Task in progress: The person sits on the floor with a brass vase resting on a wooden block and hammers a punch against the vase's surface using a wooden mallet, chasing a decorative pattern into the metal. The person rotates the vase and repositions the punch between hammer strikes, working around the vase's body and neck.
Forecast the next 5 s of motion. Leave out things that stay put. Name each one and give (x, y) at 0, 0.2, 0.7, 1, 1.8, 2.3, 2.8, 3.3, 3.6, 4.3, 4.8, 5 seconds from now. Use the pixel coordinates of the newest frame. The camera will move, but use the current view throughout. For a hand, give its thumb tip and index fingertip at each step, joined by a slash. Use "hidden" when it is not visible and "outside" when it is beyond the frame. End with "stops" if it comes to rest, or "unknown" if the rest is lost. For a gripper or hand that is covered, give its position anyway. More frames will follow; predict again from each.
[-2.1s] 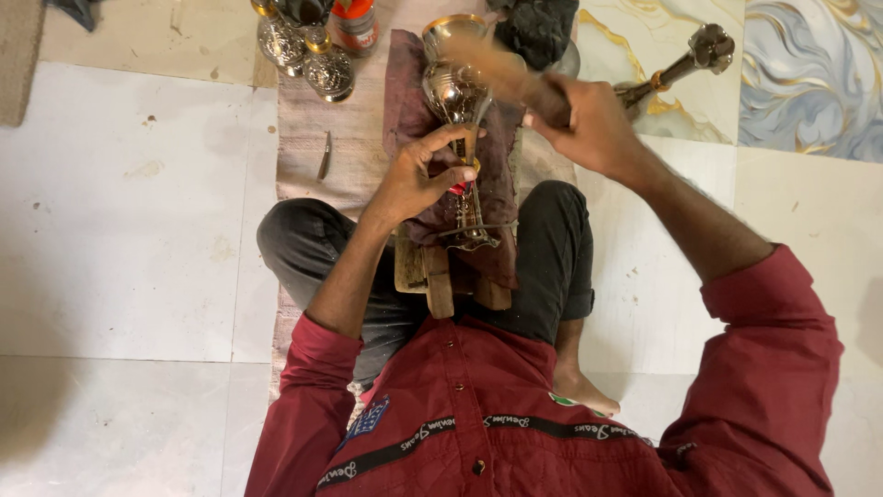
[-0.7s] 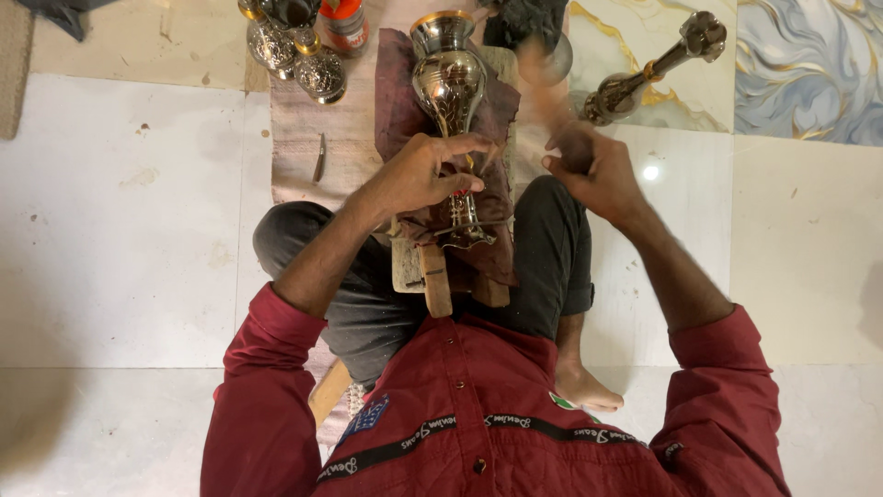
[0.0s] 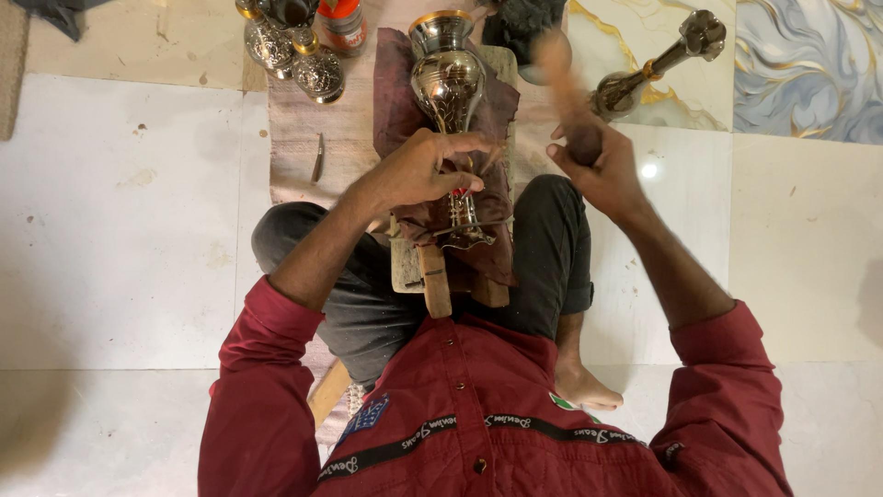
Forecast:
wooden mallet stick: (571, 108) (579, 112) (600, 111) (584, 137) (583, 103) (550, 139) (555, 150) (538, 163) (544, 145) (521, 162) (543, 81) (541, 80)
small metal punch: (488, 162) (491, 161) (493, 160) (494, 161) (490, 157) (493, 159) (491, 162) (488, 161) (485, 163) (464, 165) (467, 160) (472, 161)
left hand: (481, 189)/(497, 147) (485, 189)/(502, 146) (490, 189)/(507, 147) (484, 190)/(504, 149) (475, 185)/(486, 151) (486, 185)/(501, 143) (485, 187)/(503, 149) (477, 185)/(497, 150) (479, 186)/(494, 149) (469, 187)/(469, 142) (469, 184)/(477, 142) (470, 187)/(477, 141)
right hand: (553, 154)/(564, 135) (555, 156)/(564, 138) (557, 154)/(567, 138) (562, 168)/(570, 149) (540, 162)/(548, 149) (557, 167)/(563, 146) (563, 165)/(571, 148) (560, 187)/(565, 169) (562, 169)/(570, 147) (544, 179)/(545, 157) (530, 144)/(534, 124) (523, 136)/(525, 117)

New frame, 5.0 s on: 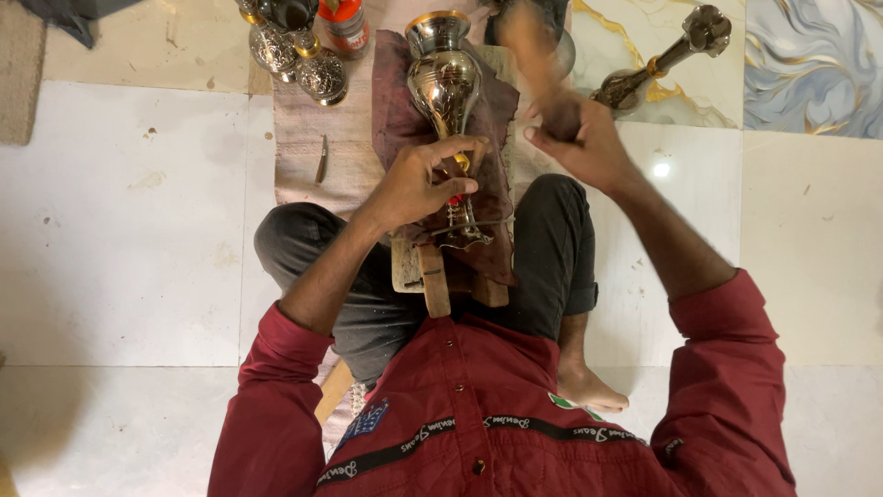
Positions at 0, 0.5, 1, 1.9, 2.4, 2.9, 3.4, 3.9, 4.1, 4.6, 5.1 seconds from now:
wooden mallet stick: (545, 80) (521, 149) (515, 136) (528, 119) (538, 125) (515, 140) (551, 68) (528, 115) (549, 90) (534, 116) (564, 95)
small metal punch: (476, 162) (461, 143) (477, 147) (496, 145) (499, 143) (478, 142) (483, 141) (487, 143) stops
left hand: (475, 188)/(481, 142) (468, 170)/(468, 124) (473, 177)/(486, 130) (486, 171)/(501, 126) (485, 171)/(496, 130) (475, 174)/(481, 131) (480, 171)/(491, 127) (478, 175)/(481, 131) (483, 174)/(490, 128) stops
right hand: (527, 136)/(530, 117) (527, 177)/(545, 158) (518, 169)/(536, 153) (530, 136)/(543, 120) (541, 155)/(554, 137) (530, 160)/(544, 145) (535, 134)/(543, 117) (543, 137)/(551, 119) (547, 138)/(552, 117) (547, 134)/(559, 115) (554, 139)/(563, 121)

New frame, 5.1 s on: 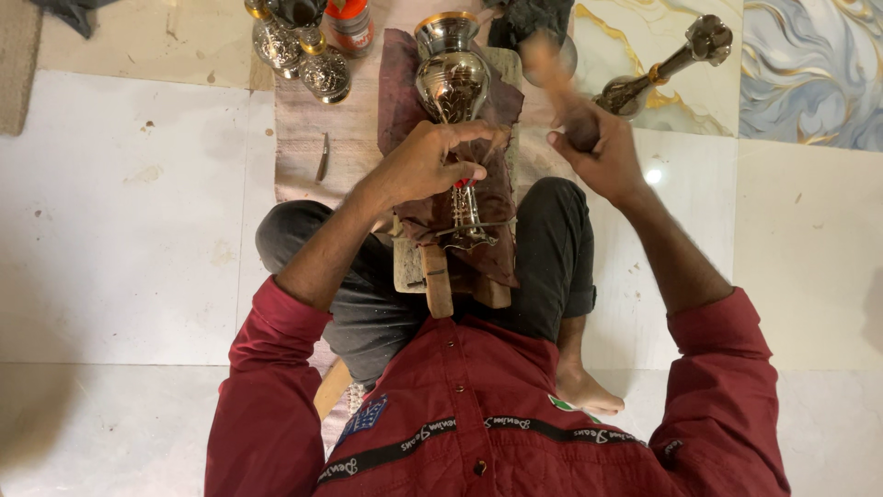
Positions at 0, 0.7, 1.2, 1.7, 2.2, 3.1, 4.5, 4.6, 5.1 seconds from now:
wooden mallet stick: (564, 99) (608, 87) (540, 114) (498, 10) (490, 10) (498, 115) (555, 132) (546, 136) (566, 113)
small metal punch: (493, 148) (496, 147) (409, 137) (429, 167) (407, 169) (462, 164) (476, 148) (480, 150) (489, 148)
left hand: (484, 176)/(497, 132) (485, 176)/(500, 131) (440, 157)/(423, 125) (462, 172)/(438, 148) (440, 175)/(409, 159) (460, 194)/(469, 149) (479, 174)/(489, 129) stops
right hand: (553, 143)/(563, 125) (556, 146)/(567, 133) (517, 151)/(528, 141) outside outside (499, 155)/(518, 106) (584, 170)/(579, 118) (566, 178)/(563, 125) (560, 164)/(575, 110)

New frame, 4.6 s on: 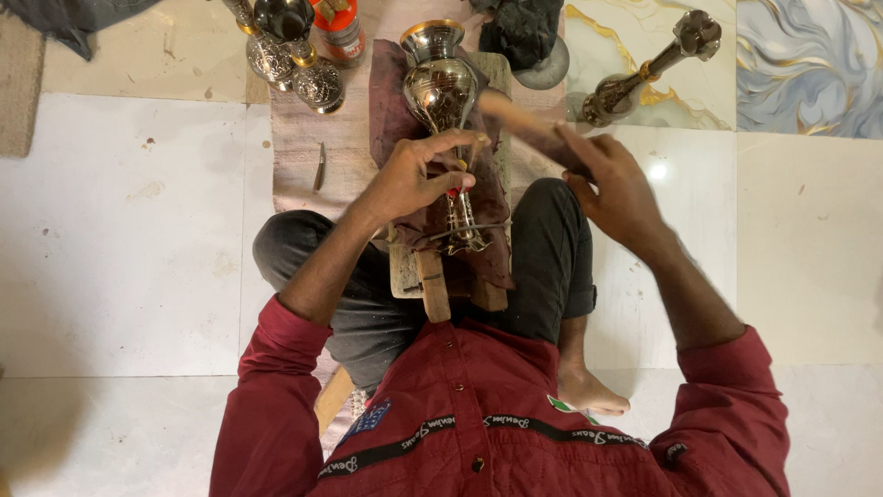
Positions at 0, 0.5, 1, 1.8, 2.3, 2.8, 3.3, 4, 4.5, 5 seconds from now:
wooden mallet stick: (542, 137) (561, 113) (596, 128) (547, 183) (570, 165) (590, 154) (608, 153) (521, 149) (538, 99) (554, 66)
small metal punch: (476, 153) (485, 151) (492, 152) (497, 155) (500, 155) (502, 157) (498, 159) (452, 154) stops
left hand: (475, 181)/(486, 137) (478, 181)/(487, 132) (480, 184)/(492, 136) (479, 183)/(496, 135) (487, 183)/(509, 136) (486, 185)/(510, 140) (481, 186)/(506, 144) (458, 181)/(451, 127) (459, 180)/(458, 130) (458, 176)/(450, 132)
right hand: (564, 177)/(559, 125) (557, 164)/(570, 109) (580, 166)/(589, 123) (558, 216)/(557, 168) (556, 201)/(572, 155) (573, 195)/(592, 150) (577, 191)/(604, 148) (542, 182)/(533, 134) (558, 144)/(551, 86) (554, 116)/(557, 50)

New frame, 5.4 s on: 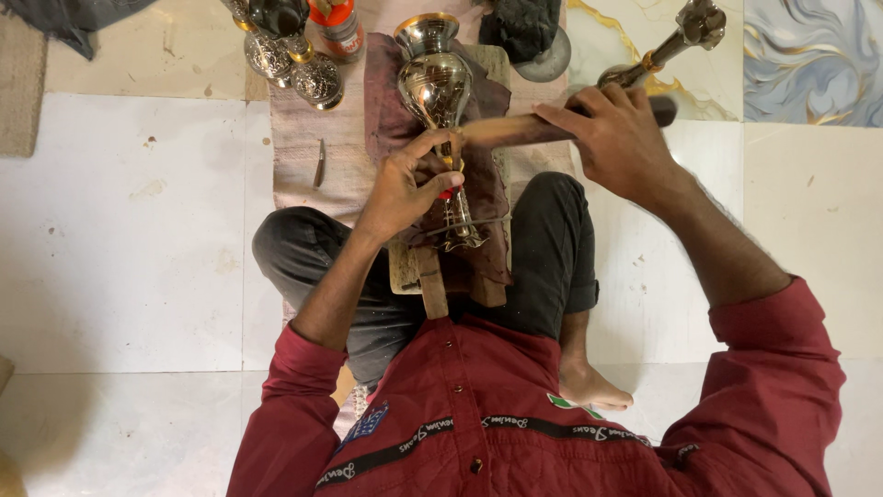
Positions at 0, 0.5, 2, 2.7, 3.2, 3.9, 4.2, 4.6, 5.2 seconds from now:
wooden mallet stick: (563, 124) (540, 101) (554, 94) (528, 80) (545, 95) (545, 88) (557, 73) (554, 135) (562, 126)
small metal punch: (455, 152) (457, 153) (443, 156) (448, 160) (450, 160) (452, 157) (456, 157) (446, 148) (471, 162)
left hand: (461, 179)/(462, 135) (463, 181)/(461, 137) (463, 182)/(449, 138) (462, 182)/(448, 138) (465, 182)/(452, 136) (463, 187)/(455, 137) (465, 183)/(461, 146) (466, 171)/(460, 128) (473, 189)/(478, 143)
right hand: (577, 140)/(537, 107) (565, 124)/(531, 87) (562, 107)/(523, 81) (565, 116)/(518, 77) (575, 105)/(525, 74) (567, 114)/(539, 60) (566, 117)/(561, 57) (567, 157)/(545, 115) (579, 168)/(575, 108)

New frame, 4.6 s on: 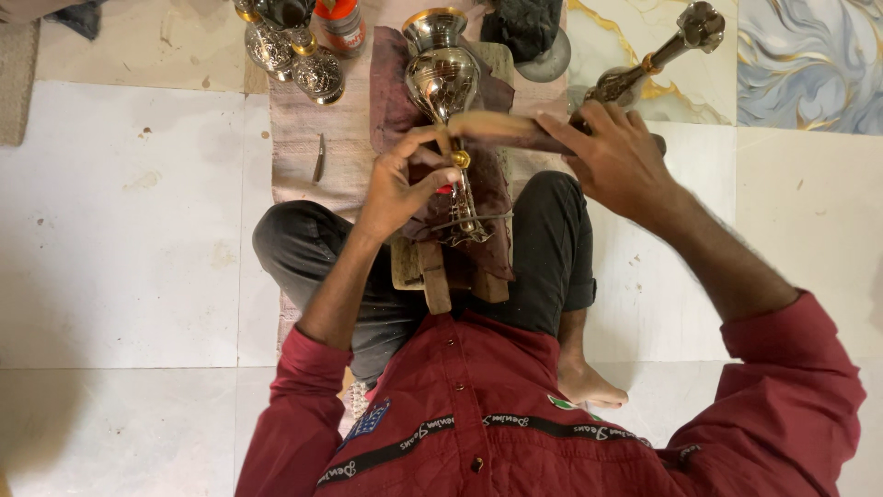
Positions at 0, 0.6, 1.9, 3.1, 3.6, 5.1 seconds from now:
wooden mallet stick: (552, 135) (561, 126) (571, 127) (567, 147) (590, 136) (602, 146)
small metal punch: (446, 146) (470, 161) (477, 160) (485, 153) stops
left hand: (465, 169)/(460, 127) (471, 187)/(477, 142) (476, 185)/(488, 141) (483, 181)/(490, 140) (479, 184)/(492, 141) (478, 178)/(498, 139)
right hand: (564, 157)/(543, 115) (577, 168)/(574, 109) (591, 165)/(584, 108) (595, 175)/(586, 129) (592, 169)/(599, 113) (591, 178)/(607, 130)

